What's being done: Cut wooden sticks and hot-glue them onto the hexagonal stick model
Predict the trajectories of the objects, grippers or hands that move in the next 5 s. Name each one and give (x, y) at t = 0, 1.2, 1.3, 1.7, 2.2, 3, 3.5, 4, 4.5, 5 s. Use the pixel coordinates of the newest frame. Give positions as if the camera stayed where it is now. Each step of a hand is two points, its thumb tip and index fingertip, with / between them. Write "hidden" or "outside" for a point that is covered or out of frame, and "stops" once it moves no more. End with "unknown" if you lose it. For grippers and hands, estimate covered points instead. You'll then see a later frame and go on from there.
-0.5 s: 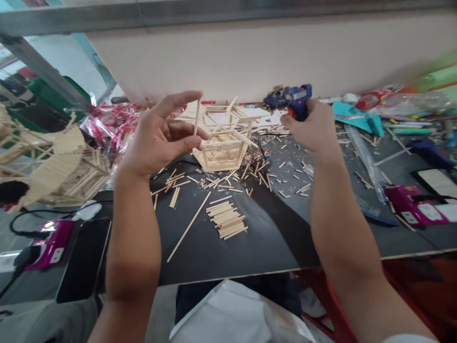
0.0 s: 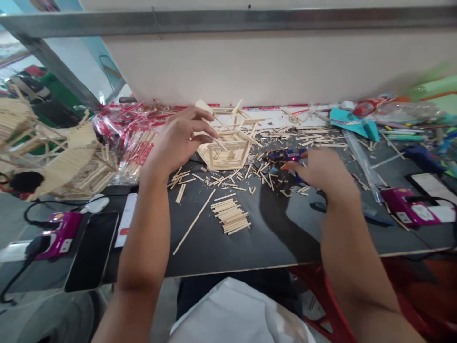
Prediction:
blue hot glue gun: hidden (285, 157) (285, 157) (285, 157) (285, 157) (285, 157) (287, 138) (289, 117) (292, 93) (253, 94)
left hand: (211, 137)/(218, 139) (210, 136)/(214, 137) (210, 137)/(214, 137) (211, 137)/(214, 138) (211, 138)/(215, 138) (215, 154)/(216, 140) (216, 159)/(213, 139) (210, 156)/(215, 143) (207, 151)/(214, 136) (221, 157)/(216, 141)

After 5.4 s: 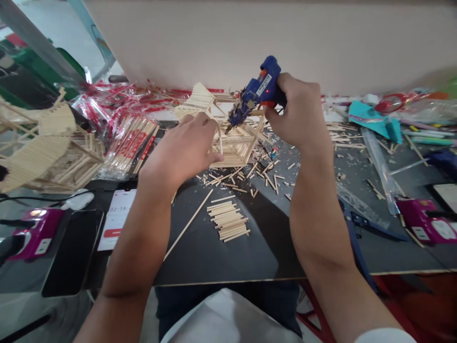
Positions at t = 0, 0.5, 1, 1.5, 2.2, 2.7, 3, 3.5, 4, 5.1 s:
blue hot glue gun: (257, 91) (254, 96) (254, 94) (259, 86) (264, 78) (311, 147) (286, 181) (296, 184) stops
short wooden stick: (223, 198) (223, 198) (223, 198) (223, 198) (223, 198) (223, 198) (223, 198) (229, 175) (240, 133) (227, 137)
left hand: (219, 154)/(220, 133) (219, 156)/(221, 134) (219, 155)/(218, 134) (218, 154)/(220, 131) (218, 153)/(220, 130) (213, 149)/(209, 129) (211, 149)/(207, 131) (210, 149)/(207, 132) (211, 148)/(209, 133) (213, 148)/(210, 132)
right hand: (260, 106)/(258, 98) (257, 108)/(256, 100) (256, 108)/(259, 103) (260, 103)/(260, 92) (268, 103)/(268, 91) (302, 163)/(316, 162) (289, 191)/(296, 189) (219, 194)/(217, 199) (248, 141)/(251, 138) (231, 142)/(237, 148)

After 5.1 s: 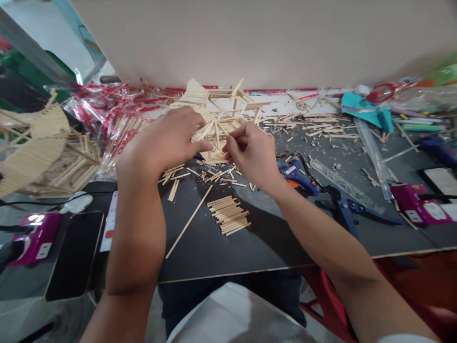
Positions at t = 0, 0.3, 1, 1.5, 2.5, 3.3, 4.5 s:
left hand: (211, 143)/(206, 128) (210, 144)/(208, 128) (212, 144)/(209, 130) (211, 145)/(209, 131) (196, 123)/(194, 113) (206, 128)/(207, 125) (206, 136)/(201, 125)
right hand: (228, 137)/(234, 142) (225, 136)/(231, 141) (216, 138)/(227, 141) (217, 150)/(222, 139) (233, 145)/(236, 135) (284, 146)/(288, 141) unknown

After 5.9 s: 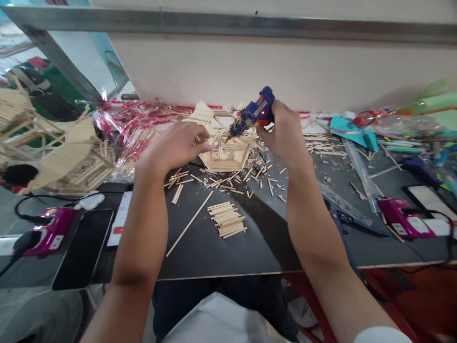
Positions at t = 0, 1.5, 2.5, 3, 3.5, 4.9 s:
blue hot glue gun: (253, 111) (252, 107) (253, 110) (277, 96) (303, 140) (297, 177)
left hand: (210, 146)/(207, 141) (211, 145)/(207, 143) (215, 121)/(220, 117) (221, 134)/(222, 135) (214, 139)/(213, 138) (207, 140)/(207, 137)
right hand: (256, 122)/(256, 111) (258, 118)/(253, 109) (250, 122)/(256, 115) (260, 116)/(269, 107) (288, 153)/(294, 157) (270, 188)/(267, 187)

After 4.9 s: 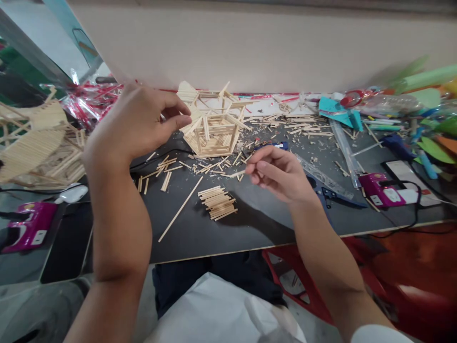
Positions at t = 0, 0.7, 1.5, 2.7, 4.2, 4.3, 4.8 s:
short wooden stick: (238, 173) (241, 158) hidden hidden hidden hidden hidden
short wooden stick: hidden (211, 190) (209, 189) (210, 127) stops
left hand: (189, 119)/(190, 118) (197, 127)/(197, 124) (192, 125)/(190, 126) (193, 127)/(192, 127) (196, 126)/(194, 128) (197, 126)/(194, 128) (201, 124)/(205, 122)
right hand: (254, 165)/(252, 165) (247, 155)/(244, 155) (216, 186)/(215, 189) (203, 137)/(212, 141) (205, 134)/(210, 136) stops

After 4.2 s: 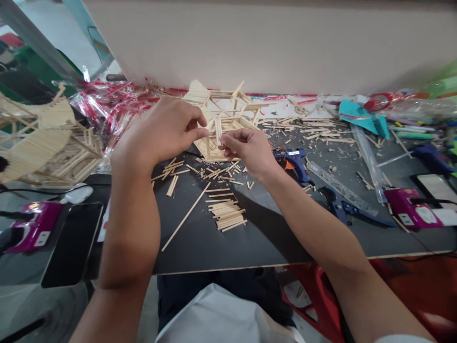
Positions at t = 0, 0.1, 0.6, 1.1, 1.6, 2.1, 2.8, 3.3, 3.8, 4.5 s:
left hand: (208, 129)/(204, 131) (209, 129)/(205, 131) (213, 127)/(217, 125) (212, 126)/(219, 119) (214, 130)/(216, 119) (216, 127)/(219, 121) (215, 126)/(220, 122) (207, 123)/(213, 111) (161, 79)/(157, 76) (195, 126)/(196, 128)
right hand: (217, 138)/(222, 141) (216, 138)/(222, 141) (216, 135)/(222, 140) (214, 154)/(222, 137) (222, 144)/(218, 145) (223, 146)/(218, 142) (222, 148)/(219, 144) (222, 146)/(217, 142) (234, 126)/(228, 125) (211, 118)/(219, 119)

